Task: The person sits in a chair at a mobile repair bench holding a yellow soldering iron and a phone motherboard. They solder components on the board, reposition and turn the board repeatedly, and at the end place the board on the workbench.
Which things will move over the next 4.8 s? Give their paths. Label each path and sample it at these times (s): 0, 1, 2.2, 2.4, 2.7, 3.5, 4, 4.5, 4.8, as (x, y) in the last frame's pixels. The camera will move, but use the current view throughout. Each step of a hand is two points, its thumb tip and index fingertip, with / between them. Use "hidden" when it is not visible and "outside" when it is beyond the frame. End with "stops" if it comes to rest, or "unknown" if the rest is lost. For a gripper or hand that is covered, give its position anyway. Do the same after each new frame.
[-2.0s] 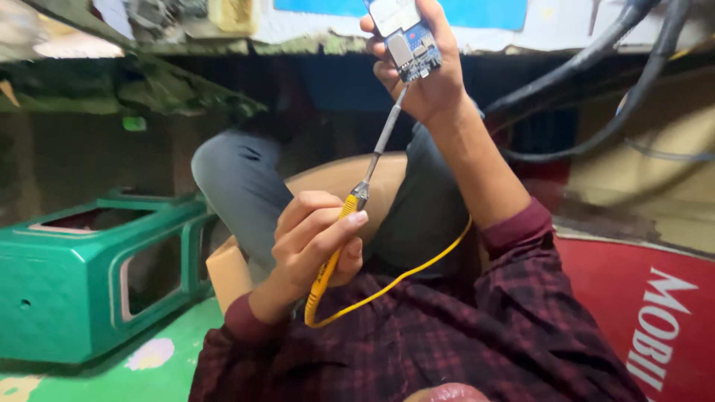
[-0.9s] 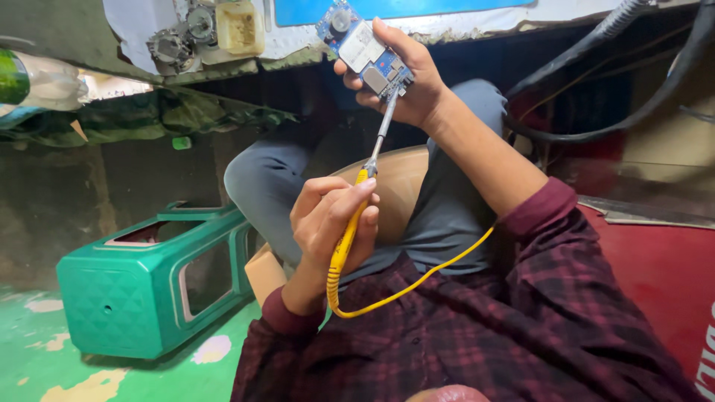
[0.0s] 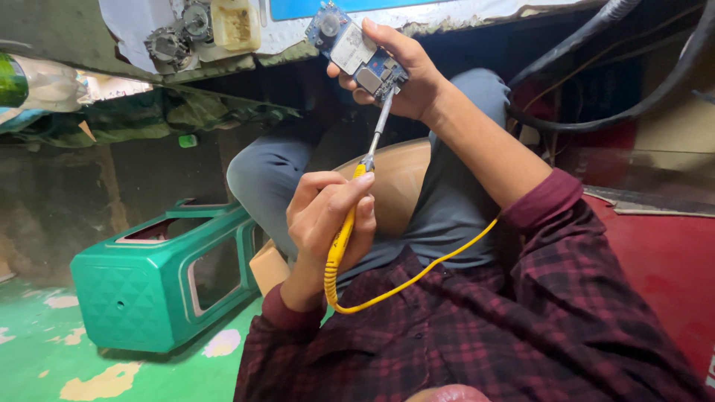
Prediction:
yellow soldering iron: (360, 175) (360, 175) (356, 184) (358, 184) (360, 181) (367, 175) (361, 193) (280, 170) (249, 136)
blue phone motherboard: (356, 51) (356, 54) (359, 54) (358, 54) (357, 54) (353, 57) (362, 47) (367, 47) (371, 48)
left hand: (365, 193)/(368, 175) (365, 193)/(370, 175) (358, 200)/(363, 184) (360, 200)/(364, 184) (364, 198)/(366, 181) (373, 192)/(379, 173) (363, 212)/(370, 195) (294, 192)/(284, 177) (270, 151)/(250, 132)
right hand: (372, 21)/(335, 41) (371, 23)/(335, 42) (373, 22)/(337, 39) (372, 22)/(336, 39) (369, 24)/(335, 39) (365, 30)/(332, 48) (375, 17)/(343, 35) (381, 15)/(349, 32) (381, 15)/(350, 34)

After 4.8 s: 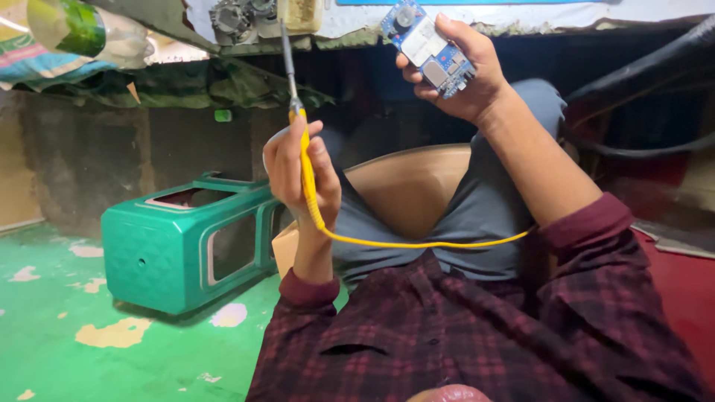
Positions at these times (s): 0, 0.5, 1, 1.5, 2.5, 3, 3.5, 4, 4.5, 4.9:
yellow soldering iron: (298, 121) (304, 68) (308, 65) (288, 73) (389, 176) (396, 161) (398, 156) (380, 173) (375, 176) (374, 178)
left hand: (315, 138)/(299, 116) (323, 78)/(303, 57) (317, 75)/(307, 53) (303, 96)/(288, 69) (380, 203)/(385, 179) (395, 185)/(404, 163) (396, 181)/(407, 159) (382, 199)/(383, 175) (378, 205)/(375, 181) (376, 205)/(374, 180)
right hand: (444, 16)/(408, 32) (448, 18)/(411, 35) (447, 19)/(410, 35) (446, 19)/(408, 32) (445, 24)/(406, 41) (442, 27)/(406, 45) (442, 29)/(404, 47) (443, 23)/(407, 44) stops

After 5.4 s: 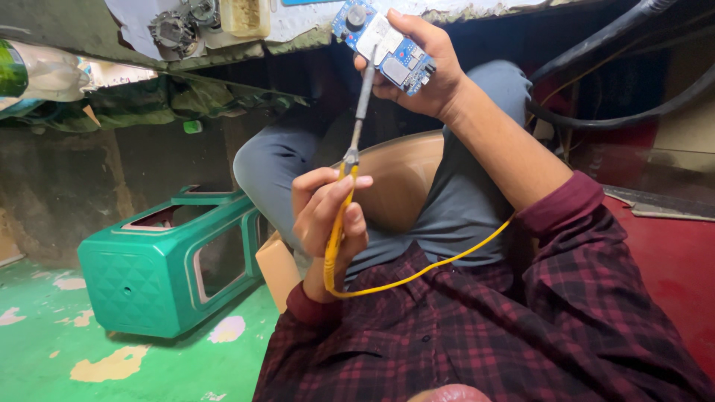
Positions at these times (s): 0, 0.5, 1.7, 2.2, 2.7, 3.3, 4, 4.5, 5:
yellow soldering iron: (347, 172) (368, 152) (339, 170) (332, 177) (327, 178) (320, 171) (331, 153) (331, 144) (332, 145)
left hand: (356, 199)/(351, 175) (374, 174)/(376, 156) (347, 197)/(339, 172) (341, 203)/(331, 179) (336, 206)/(326, 184) (334, 200)/(319, 178) (340, 181)/(333, 158) (338, 172)/(334, 146) (339, 172)/(335, 146)
right hand: (396, 10)/(362, 29) (393, 11)/(358, 35) (396, 14)/(360, 38) (398, 15)/(368, 43) (401, 16)/(368, 47) (401, 16)/(367, 44) (401, 21)/(361, 49) (395, 25)/(361, 54) (394, 26)/(360, 54)

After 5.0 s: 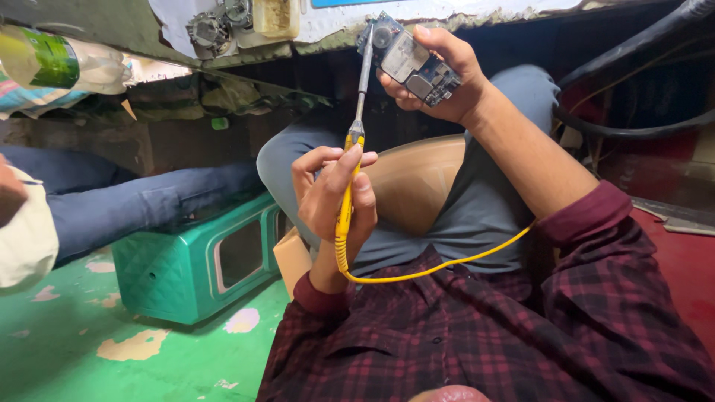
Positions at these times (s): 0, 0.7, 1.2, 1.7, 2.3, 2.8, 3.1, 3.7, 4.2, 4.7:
yellow soldering iron: (354, 144) (354, 140) (345, 147) (348, 143) (345, 143) (348, 142) (348, 142) (322, 142) (309, 125) (308, 115)
blue phone motherboard: (408, 59) (408, 59) (408, 58) (407, 59) (407, 60) (407, 60) (406, 60) (411, 59) (433, 37) (434, 22)
left hand: (359, 171)/(358, 146) (359, 170)/(358, 143) (351, 174)/(350, 149) (353, 172)/(354, 145) (350, 173)/(350, 146) (353, 172)/(353, 146) (353, 171)/(353, 145) (335, 165)/(318, 151) (334, 142)/(318, 132) (339, 132)/(315, 124)
right hand: (422, 29)/(386, 56) (422, 28)/(385, 55) (423, 27)/(388, 54) (421, 26)/(388, 54) (421, 27)/(386, 55) (420, 29)/(385, 57) (419, 29)/(386, 56) (430, 24)/(391, 48) outside/(410, 25) outside/(408, 4)

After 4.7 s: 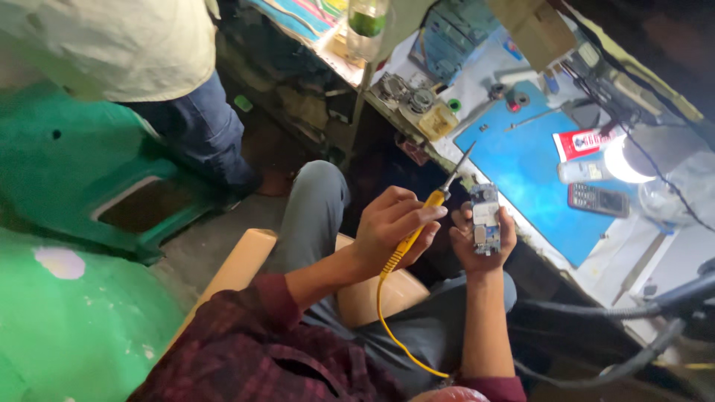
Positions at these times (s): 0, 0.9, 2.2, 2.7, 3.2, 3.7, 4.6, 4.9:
yellow soldering iron: (436, 200) (423, 160) (404, 189) (408, 224) (433, 233) stops
blue phone motherboard: (485, 219) (474, 226) (465, 231) (466, 231) (460, 228) stops
left hand: (434, 223)/(442, 209) (428, 187)/(431, 164) (379, 206)/(397, 186) (382, 235)/(402, 221) (411, 252)/(436, 243) stops
right hand: (506, 210)/(482, 199) (496, 220)/(471, 208) (487, 225)/(459, 212) (487, 226)/(460, 212) (481, 221)/(453, 207) stops

